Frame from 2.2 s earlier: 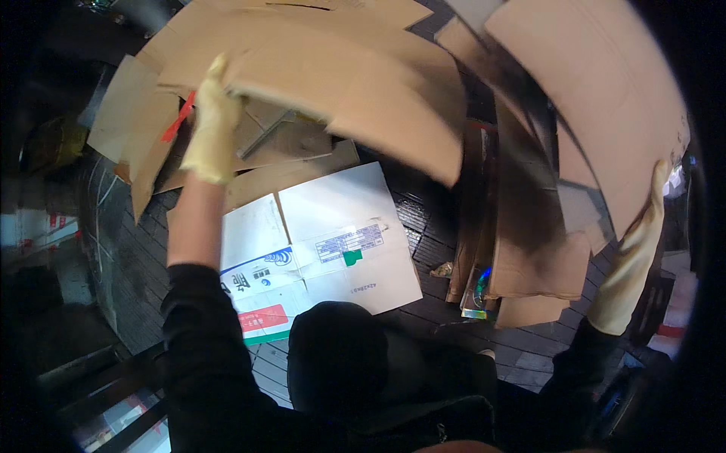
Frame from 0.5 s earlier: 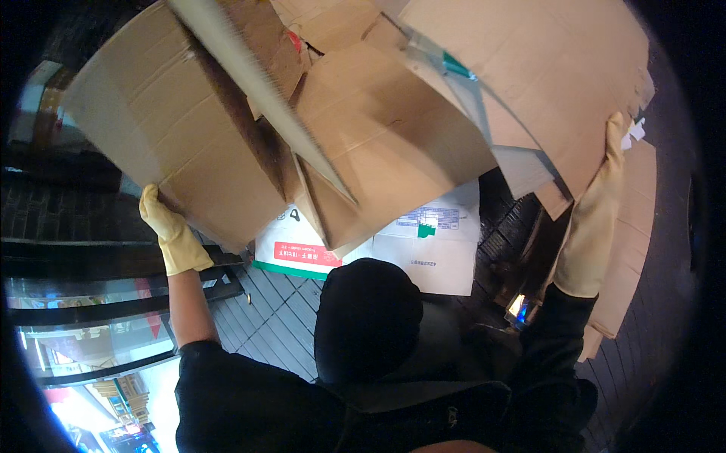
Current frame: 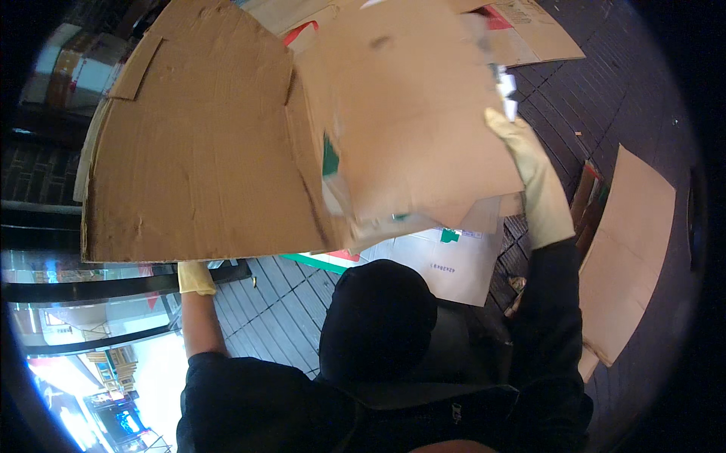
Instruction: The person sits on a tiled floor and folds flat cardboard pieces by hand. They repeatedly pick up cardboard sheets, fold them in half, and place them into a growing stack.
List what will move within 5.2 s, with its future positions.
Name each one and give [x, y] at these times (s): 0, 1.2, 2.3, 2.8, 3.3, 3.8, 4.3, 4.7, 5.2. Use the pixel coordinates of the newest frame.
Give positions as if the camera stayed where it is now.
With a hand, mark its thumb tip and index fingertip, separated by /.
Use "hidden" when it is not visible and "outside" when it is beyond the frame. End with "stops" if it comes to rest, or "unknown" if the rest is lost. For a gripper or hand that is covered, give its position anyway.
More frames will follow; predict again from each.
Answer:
large creased brown cardboard sheet: [204, 147] [390, 145] [476, 95] [496, 158] stops
white printed cardboard box with green tape: [414, 255] [414, 255] [414, 255] [394, 217] [368, 197] [401, 204] [345, 198] [376, 170] [415, 210]
left hand: [183, 225]/[183, 215] [291, 180]/[268, 183] [286, 205]/[285, 214] [325, 260]/[333, 262] [307, 231]/[304, 229] [366, 247]/[359, 238] [229, 188]/[220, 185] [240, 163]/[255, 148] [357, 171]/[341, 131]
right hand: [484, 109]/[476, 111] [465, 158]/[495, 151] [570, 103]/[562, 110] [479, 167]/[493, 146] [407, 241]/[411, 204] [480, 220]/[501, 209] [467, 227]/[480, 225] [472, 146]/[499, 130] [453, 186]/[465, 178]

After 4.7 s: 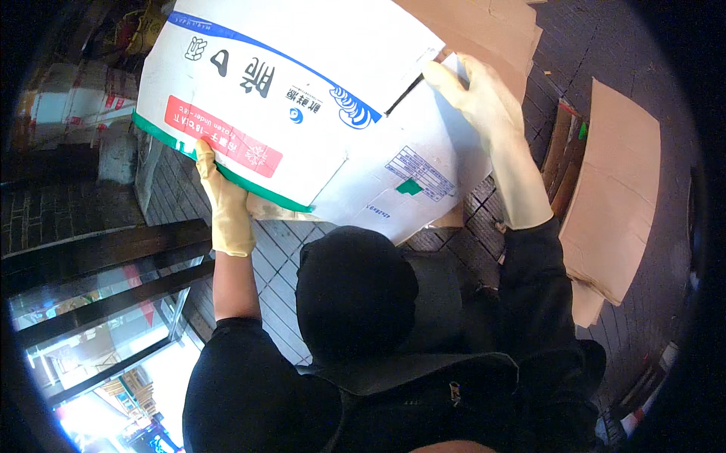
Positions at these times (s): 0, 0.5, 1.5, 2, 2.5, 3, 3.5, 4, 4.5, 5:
white printed cardboard box with green tape: [335, 113] [384, 150] [389, 179] [390, 174] [373, 166] [324, 150] [329, 165] [383, 160] [339, 149] [326, 113]
left hand: [199, 142]/[213, 126] [318, 124]/[295, 88] [382, 183]/[416, 171] [374, 191]/[375, 185] [327, 133]/[327, 128] [114, 120]/[120, 104] [225, 213]/[226, 207] [274, 189]/[261, 187] [180, 114]/[182, 104] [164, 81]/[177, 80]
right hand: [432, 73]/[458, 58] [418, 113]/[431, 106] [441, 211]/[466, 213] [400, 200]/[398, 172] [424, 272]/[418, 259] [518, 122]/[509, 107] [492, 217]/[465, 192] [450, 243]/[459, 230] [441, 230]/[429, 231] [416, 87]/[442, 50]

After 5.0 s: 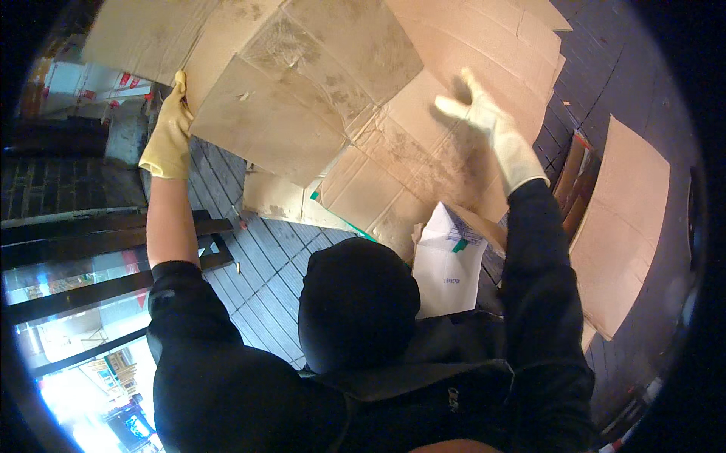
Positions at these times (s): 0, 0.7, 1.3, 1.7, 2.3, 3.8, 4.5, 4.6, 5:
large creased brown cardboard sheet: [488, 51] [488, 51] [488, 51] [488, 51] [488, 51] [488, 51] [488, 51] [488, 51] [468, 54]
white printed cardboard box with green tape: [340, 125] [358, 158] [261, 95] outside [434, 102] [427, 105] [566, 76] [630, 107] [643, 147]
left hand: [179, 72]/[192, 72] [320, 170]/[320, 176] [62, 82]/[90, 49] outside [440, 196]/[441, 213] [366, 152]/[331, 154] [442, 131]/[428, 105] [468, 132]/[466, 83] [468, 120]/[482, 88]
right hand: [434, 108]/[465, 72] [447, 185]/[466, 145] [332, 71]/[362, 37] outside [497, 171]/[497, 162] [453, 162]/[457, 169] [602, 103]/[600, 93] [656, 119]/[649, 109] [665, 190]/[667, 174]

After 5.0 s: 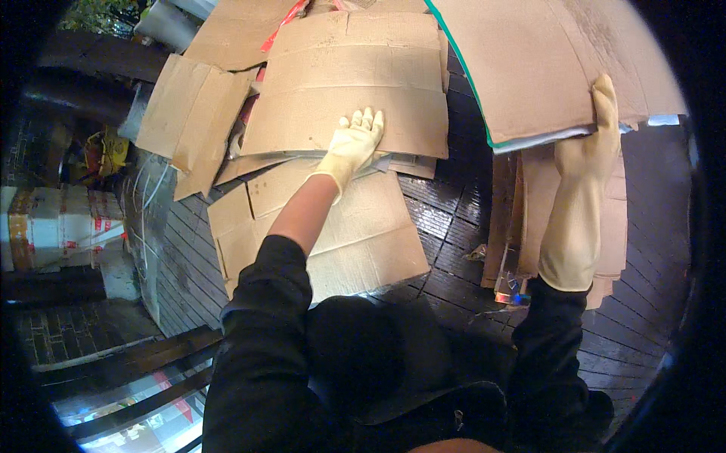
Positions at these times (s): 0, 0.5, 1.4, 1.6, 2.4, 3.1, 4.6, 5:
large creased brown cardboard sheet: [349, 91] [282, 34] [251, 59] [309, 66] [342, 108] stops
white printed cardboard box with green tape: [550, 62] [581, 47] [370, 81] [395, 122] hidden hidden hidden hidden
flattened brown cardboard box: [329, 232] [329, 232] [329, 232] [329, 232] [317, 238] [302, 235] [272, 153] [331, 105]
left hand: [381, 150]/[379, 113] [239, 60]/[245, 49] [232, 96]/[237, 84] [343, 111]/[330, 85] [284, 304]/[270, 318] [265, 291]/[272, 292] [211, 224]/[217, 209] [249, 133]/[261, 119]
right hand: [596, 88]/[589, 68] [606, 72]/[603, 59] [364, 131]/[362, 145] [361, 166]/[365, 177] [384, 132]/[391, 113] [374, 244]/[376, 235] [360, 187]/[353, 180] [432, 112]/[431, 108]

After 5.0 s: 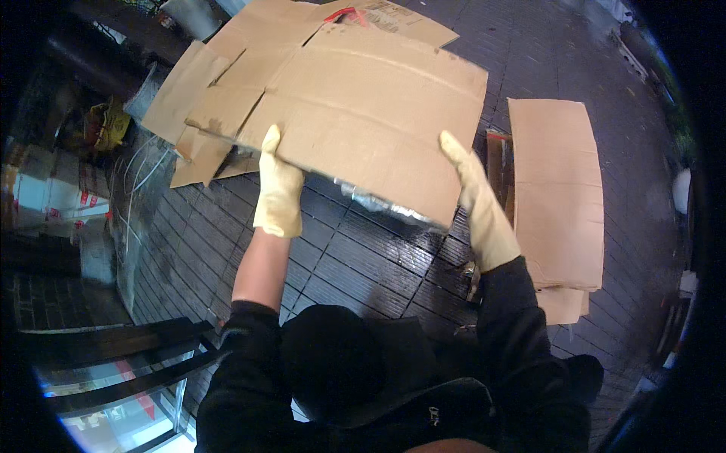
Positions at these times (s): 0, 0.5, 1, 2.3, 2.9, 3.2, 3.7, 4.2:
large creased brown cardboard sheet: [358, 124] [358, 124] [358, 124] [346, 146] [340, 132] [338, 132] [343, 140] [345, 135]
flattened brown cardboard box: [352, 119] [354, 100] [355, 100] [302, 238] [308, 235] stops
left hand: [274, 129]/[285, 119] [320, 164]/[328, 177] [354, 155]/[349, 160] [204, 260]/[223, 252] [215, 259]/[229, 250] [220, 266]/[234, 263] [219, 269]/[228, 265] [221, 264]/[231, 259]
right hand: [444, 137]/[441, 135] [410, 168]/[425, 133] [410, 177]/[422, 138] [386, 190]/[406, 182] [363, 150]/[385, 142] [361, 167]/[372, 158] [363, 163]/[382, 153] [377, 167]/[393, 161]

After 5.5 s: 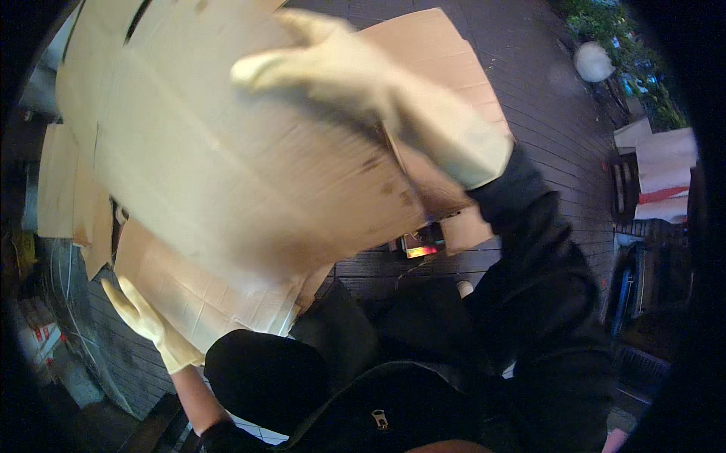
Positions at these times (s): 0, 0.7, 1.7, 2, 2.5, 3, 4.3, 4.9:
large creased brown cardboard sheet: [204, 289] [204, 289] [204, 289] [204, 289] [185, 250] [128, 248] [201, 278] [223, 251]
flattened brown cardboard box: [233, 136] [471, 139] [425, 98] stops
left hand: [122, 279]/[106, 276] [469, 130]/[454, 83] [451, 159]/[440, 137] [336, 216]/[294, 201] [241, 252]/[216, 216] [118, 266]/[108, 259] [287, 295]/[255, 285] [215, 376]/[230, 390]
right hand: [246, 84]/[248, 35] [511, 129]/[505, 131] [438, 119]/[438, 84] [437, 119]/[437, 87] [435, 116]/[434, 87] [328, 165]/[320, 146] [283, 197]/[276, 206] [301, 202]/[290, 203]

